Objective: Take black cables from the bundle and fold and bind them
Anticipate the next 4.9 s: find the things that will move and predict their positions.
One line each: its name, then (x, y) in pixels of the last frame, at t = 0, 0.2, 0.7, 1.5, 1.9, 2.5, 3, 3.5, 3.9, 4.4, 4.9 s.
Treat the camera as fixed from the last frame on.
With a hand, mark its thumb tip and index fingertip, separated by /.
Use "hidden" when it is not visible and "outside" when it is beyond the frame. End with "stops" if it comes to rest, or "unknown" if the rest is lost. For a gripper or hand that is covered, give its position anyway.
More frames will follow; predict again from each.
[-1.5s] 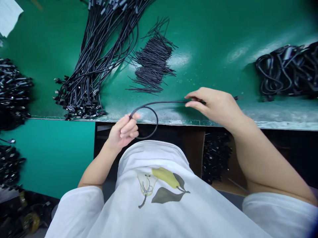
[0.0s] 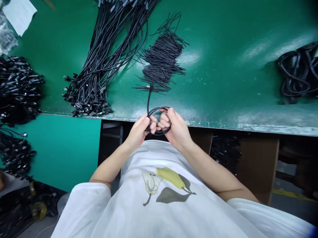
black cable: (158, 119) (158, 120) (160, 122) (167, 124) (169, 122) (170, 115) (174, 112) (167, 124) (170, 120) (171, 129) (168, 124)
left hand: (151, 117)/(155, 121) (155, 123)/(157, 129) (155, 124)/(155, 134) (164, 120)/(173, 133) (167, 121)/(173, 132) (160, 127)/(160, 124) (164, 126)/(163, 125) (158, 117)/(172, 128) (177, 138)/(173, 127) (169, 127)/(172, 139) (169, 121)/(171, 133)
right hand: (169, 105)/(163, 109) (171, 99)/(168, 108) (177, 107)/(164, 122) (173, 93)/(168, 99) (175, 88)/(169, 100) (188, 87)/(179, 96) (187, 86)/(180, 96) (181, 94)/(171, 106) (181, 90)/(172, 106) (187, 92)/(172, 107) (177, 97)/(167, 98)

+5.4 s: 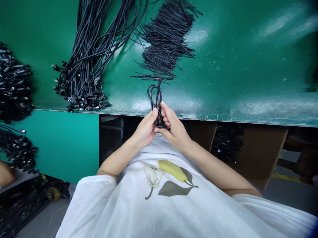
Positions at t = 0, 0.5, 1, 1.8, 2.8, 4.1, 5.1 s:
black cable: (157, 106) (175, 120) (173, 118) (174, 119) (161, 105) (155, 110) (161, 122)
left hand: (157, 104)/(163, 114) (175, 128)/(172, 135) (179, 123)/(178, 114) (175, 119)/(177, 130) (163, 106)/(167, 106) (157, 107)/(161, 103) (152, 119)/(166, 115)
right hand: (154, 129)/(161, 101) (180, 107)/(167, 112) (183, 96)/(173, 114) (176, 105)/(182, 117) (166, 115)/(163, 115) (159, 106)/(162, 113) (160, 118)/(166, 126)

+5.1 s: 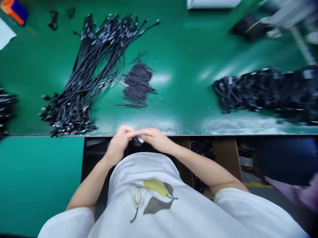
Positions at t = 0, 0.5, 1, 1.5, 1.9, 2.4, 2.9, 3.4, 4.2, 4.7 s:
black cable: (138, 139) (139, 131) (247, 86) (259, 82) hidden hidden hidden hidden hidden hidden
black cable: hidden hidden hidden hidden hidden hidden (84, 71) (43, 27) (72, 49) (112, 135)
left hand: (130, 137)/(141, 133) (140, 133)/(135, 127) (137, 129)/(136, 126) (136, 132)/(137, 129) (121, 125)/(124, 122) (79, 98)/(79, 91) (70, 106)/(73, 101) (50, 93)/(75, 83) (30, 152)/(41, 157) (90, 131)/(99, 125)
right hand: (137, 136)/(143, 143) (139, 131)/(139, 132) (243, 87)/(241, 83) (253, 85)/(252, 85) (251, 78)/(267, 70) (119, 86)/(117, 88) (94, 39)/(95, 44) outside outside (132, 130)/(135, 130)

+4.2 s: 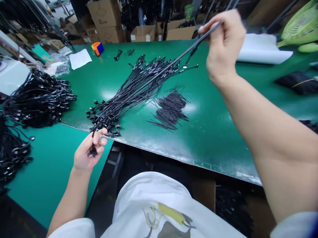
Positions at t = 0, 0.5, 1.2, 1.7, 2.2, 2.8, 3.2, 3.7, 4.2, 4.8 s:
black cable: (154, 79) (149, 144) (145, 124) (156, 142) (163, 139) (166, 154) (173, 154) (174, 156) (176, 145) (162, 140)
left hand: (96, 137)/(96, 143) (137, 135)/(142, 132) (126, 123)/(135, 121) (163, 147)/(165, 152) (157, 137)/(155, 147) (172, 168)/(166, 166) (175, 165)/(171, 171) (176, 159)/(177, 167) (176, 156)/(172, 161) (164, 141)/(164, 149)
right hand: (214, 17)/(200, 28) (168, 146)/(168, 147) (194, 133)/(188, 129) (166, 155)/(166, 155) (173, 130)/(170, 137) (173, 141)/(169, 143) (170, 139)/(166, 143) (184, 127)/(174, 141) (182, 130)/(174, 140) (196, 124)/(198, 124)

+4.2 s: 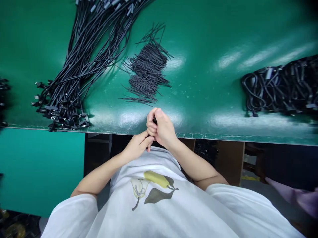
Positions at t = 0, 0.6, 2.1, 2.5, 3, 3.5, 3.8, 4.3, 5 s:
black cable: (154, 127) (137, 123) (142, 138) (143, 138) (144, 136) (140, 120) (143, 138) (154, 136) (152, 126)
left hand: (155, 137)/(152, 142) (139, 126)/(141, 132) (144, 140)/(150, 136) (145, 141)/(151, 137) (148, 140)/(148, 140) (141, 129)/(143, 115) (140, 137)/(149, 143) (154, 157)/(164, 163) (155, 135)/(158, 117)
right hand: (156, 110)/(150, 121) (178, 89)/(180, 90) (142, 145)/(143, 141) (145, 142)/(148, 145) (148, 141)/(149, 139) (140, 126)/(147, 133) (148, 128)/(152, 134) (152, 129)/(157, 137) (153, 132)/(152, 137)

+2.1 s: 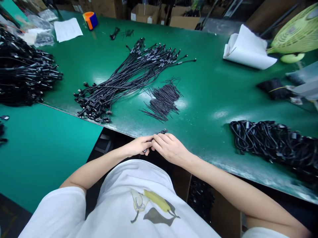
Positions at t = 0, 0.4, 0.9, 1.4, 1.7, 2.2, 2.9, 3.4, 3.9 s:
black cable: (154, 141) (155, 142) (155, 141) (157, 126) (158, 138) (166, 139) (166, 132) (161, 137) (164, 131)
left hand: (155, 143)/(159, 143) (156, 144)/(160, 144) (158, 144)/(157, 145) (155, 133)/(158, 124) (155, 136)/(160, 145) (164, 154)/(170, 163) (169, 137)/(171, 128) (167, 141)/(164, 142) (165, 133)/(165, 122)
right hand: (154, 145)/(154, 144) (157, 144)/(157, 148) (157, 146)/(158, 145) (156, 130)/(159, 138) (165, 130)/(165, 138) (165, 135)/(167, 143) (166, 136)/(163, 141) (165, 135)/(163, 134) (169, 136)/(167, 128)

